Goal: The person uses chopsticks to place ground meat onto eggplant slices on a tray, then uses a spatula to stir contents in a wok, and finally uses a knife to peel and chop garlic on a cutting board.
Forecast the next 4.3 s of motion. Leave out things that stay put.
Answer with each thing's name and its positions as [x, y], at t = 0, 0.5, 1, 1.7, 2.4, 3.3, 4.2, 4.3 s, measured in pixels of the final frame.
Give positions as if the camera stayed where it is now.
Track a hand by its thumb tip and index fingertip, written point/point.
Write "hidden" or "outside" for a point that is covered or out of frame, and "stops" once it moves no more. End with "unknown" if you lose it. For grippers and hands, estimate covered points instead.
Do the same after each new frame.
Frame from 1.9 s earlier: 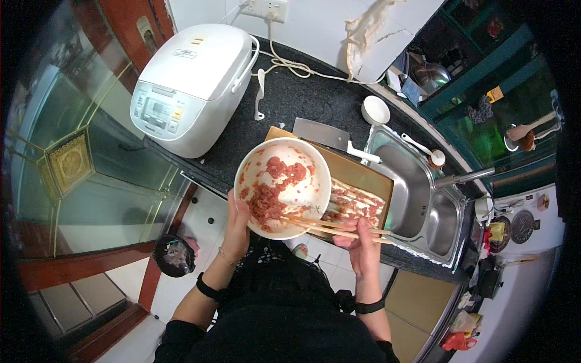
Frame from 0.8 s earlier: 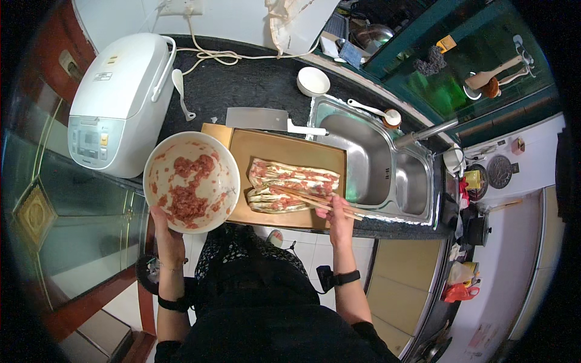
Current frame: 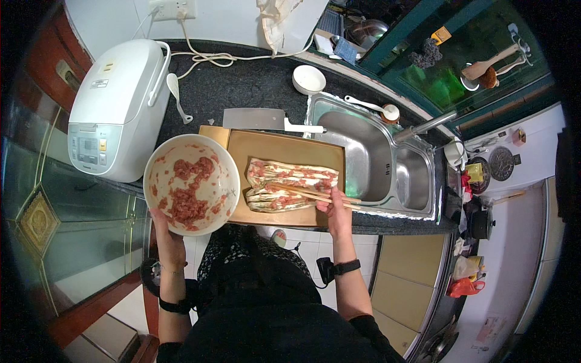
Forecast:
large white bowl of ground meat: [192, 185] [192, 186] [193, 187] [195, 187] [219, 183] [228, 179] [227, 174] [227, 174]
pair of wooden chopsticks: [314, 194] [319, 189] [324, 191] [325, 186] [280, 222] [273, 214] [282, 214] [282, 214]
right hand: [336, 189]/[328, 189] [341, 187]/[333, 187] [337, 184]/[327, 184] [343, 184]/[336, 184] [286, 224]/[279, 222] [305, 198]/[289, 206] [309, 196]/[290, 203] [310, 195]/[291, 203]

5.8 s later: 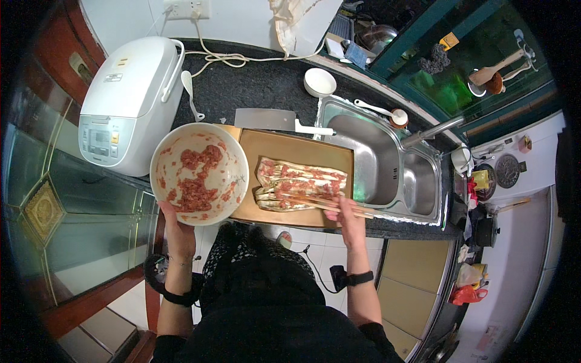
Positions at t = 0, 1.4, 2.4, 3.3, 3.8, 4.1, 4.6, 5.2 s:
large white bowl of ground meat: hidden [243, 179] [251, 183] [202, 183] [207, 181] [210, 180] [207, 179] [204, 179]
pair of wooden chopsticks: [329, 204] [302, 214] [310, 203] [357, 202] [352, 200] [356, 202] [360, 206] [363, 210]
right hand: [345, 198]/[335, 199] [314, 217]/[306, 216] [345, 192]/[326, 197] [373, 196]/[362, 197] [372, 197]/[361, 199] [378, 201]/[367, 203] [377, 203]/[367, 204] [379, 205]/[368, 208]

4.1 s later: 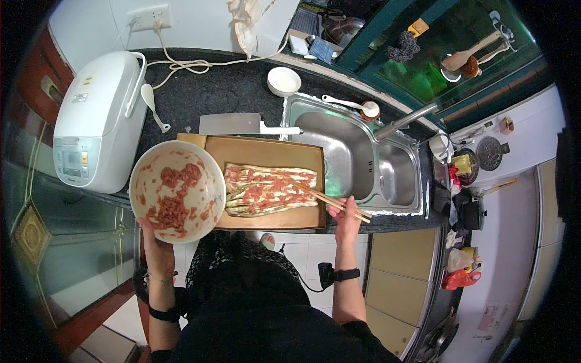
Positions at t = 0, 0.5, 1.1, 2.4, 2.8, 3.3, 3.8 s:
large white bowl of ground meat: [178, 191] [175, 191] [172, 191] [224, 191] stops
pair of wooden chopsticks: [330, 200] [335, 203] [337, 207] [275, 228] [272, 220] [281, 217] [262, 234]
right hand: [353, 197]/[341, 200] [352, 199]/[341, 201] [353, 201]/[343, 205] [297, 215]/[280, 223] [303, 199]/[278, 212] [315, 199]/[295, 209] [280, 224]/[264, 228]

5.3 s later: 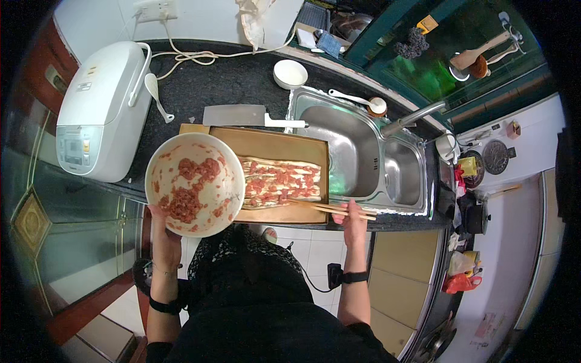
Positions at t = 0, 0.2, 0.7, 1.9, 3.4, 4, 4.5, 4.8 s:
large white bowl of ground meat: [195, 185] [198, 185] [212, 185] [238, 190] [184, 184] [190, 190] [175, 193] [178, 192]
pair of wooden chopsticks: [332, 209] [327, 208] [322, 205] [281, 215] [342, 210] [324, 195] [314, 186] [313, 185]
left hand: [149, 206]/[166, 190] [150, 205]/[168, 188] [169, 204]/[177, 188] [190, 208]/[201, 189] [137, 206]/[156, 188] [142, 209]/[162, 193] [132, 218]/[148, 201] [135, 217]/[150, 199]
right hand: [353, 200]/[343, 204] [350, 201]/[340, 204] [365, 199]/[342, 205] [316, 197]/[292, 206] [364, 207]/[351, 209] [360, 187]/[344, 193] [330, 180]/[322, 182] [333, 181]/[326, 183]

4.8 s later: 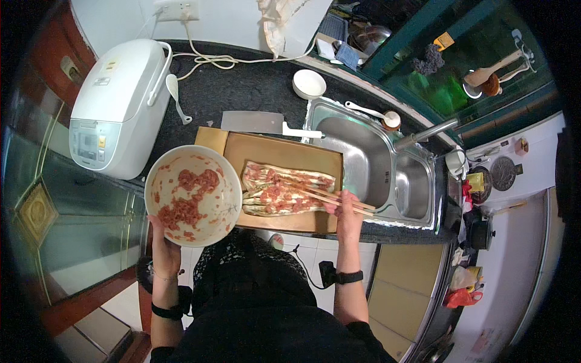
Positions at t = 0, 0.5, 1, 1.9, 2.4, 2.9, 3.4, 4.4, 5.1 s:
large white bowl of ground meat: [193, 195] [193, 195] [194, 196] [197, 193] [198, 193] [185, 194] [185, 192] [191, 180] [237, 111]
pair of wooden chopsticks: [327, 195] [327, 194] [333, 191] [352, 207] [366, 208] [319, 210] [319, 203] [315, 205] [303, 152]
left hand: [149, 217]/[164, 200] [148, 216]/[164, 198] [149, 218]/[165, 200] [149, 215]/[168, 198] [149, 214]/[169, 197] [141, 216]/[159, 199] [142, 213]/[160, 196] [150, 197]/[166, 183] [198, 114]/[220, 114]
right hand: [346, 192]/[339, 194] [348, 191]/[339, 192] [345, 190]/[341, 190] [361, 208]/[361, 208] [374, 211]/[374, 210] [327, 206]/[324, 206] [326, 198]/[321, 199] [322, 202]/[321, 201] [327, 154]/[313, 147]

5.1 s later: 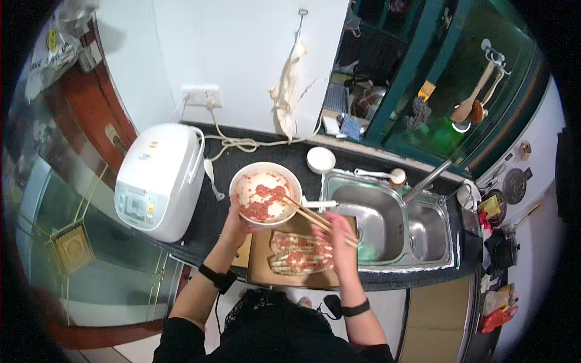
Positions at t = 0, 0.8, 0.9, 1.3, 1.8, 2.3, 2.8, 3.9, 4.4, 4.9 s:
large white bowl of ground meat: [265, 193] [260, 160] [260, 160] [264, 158] [264, 158] [264, 158] hidden hidden hidden hidden
pair of wooden chopsticks: [320, 221] [284, 167] [284, 167] [284, 167] [284, 167] [284, 167] hidden hidden hidden hidden
golden baking tray with eggplant slices: [300, 251] [300, 251] [300, 251] [300, 251] [301, 249] [321, 257] [413, 322] outside outside outside
left hand: [233, 195]/[250, 194] [244, 167]/[251, 173] [245, 166]/[252, 173] [246, 167]/[254, 174] [234, 274]/[235, 276] [254, 273]/[254, 269] [369, 313]/[364, 305] [453, 352]/[449, 355] [455, 346]/[452, 349] outside
right hand: [338, 221]/[327, 217] [357, 250]/[349, 245] [364, 258]/[356, 253] [365, 284]/[365, 282] [349, 270]/[349, 269] [365, 283]/[360, 281] [415, 359]/[412, 357] outside outside outside

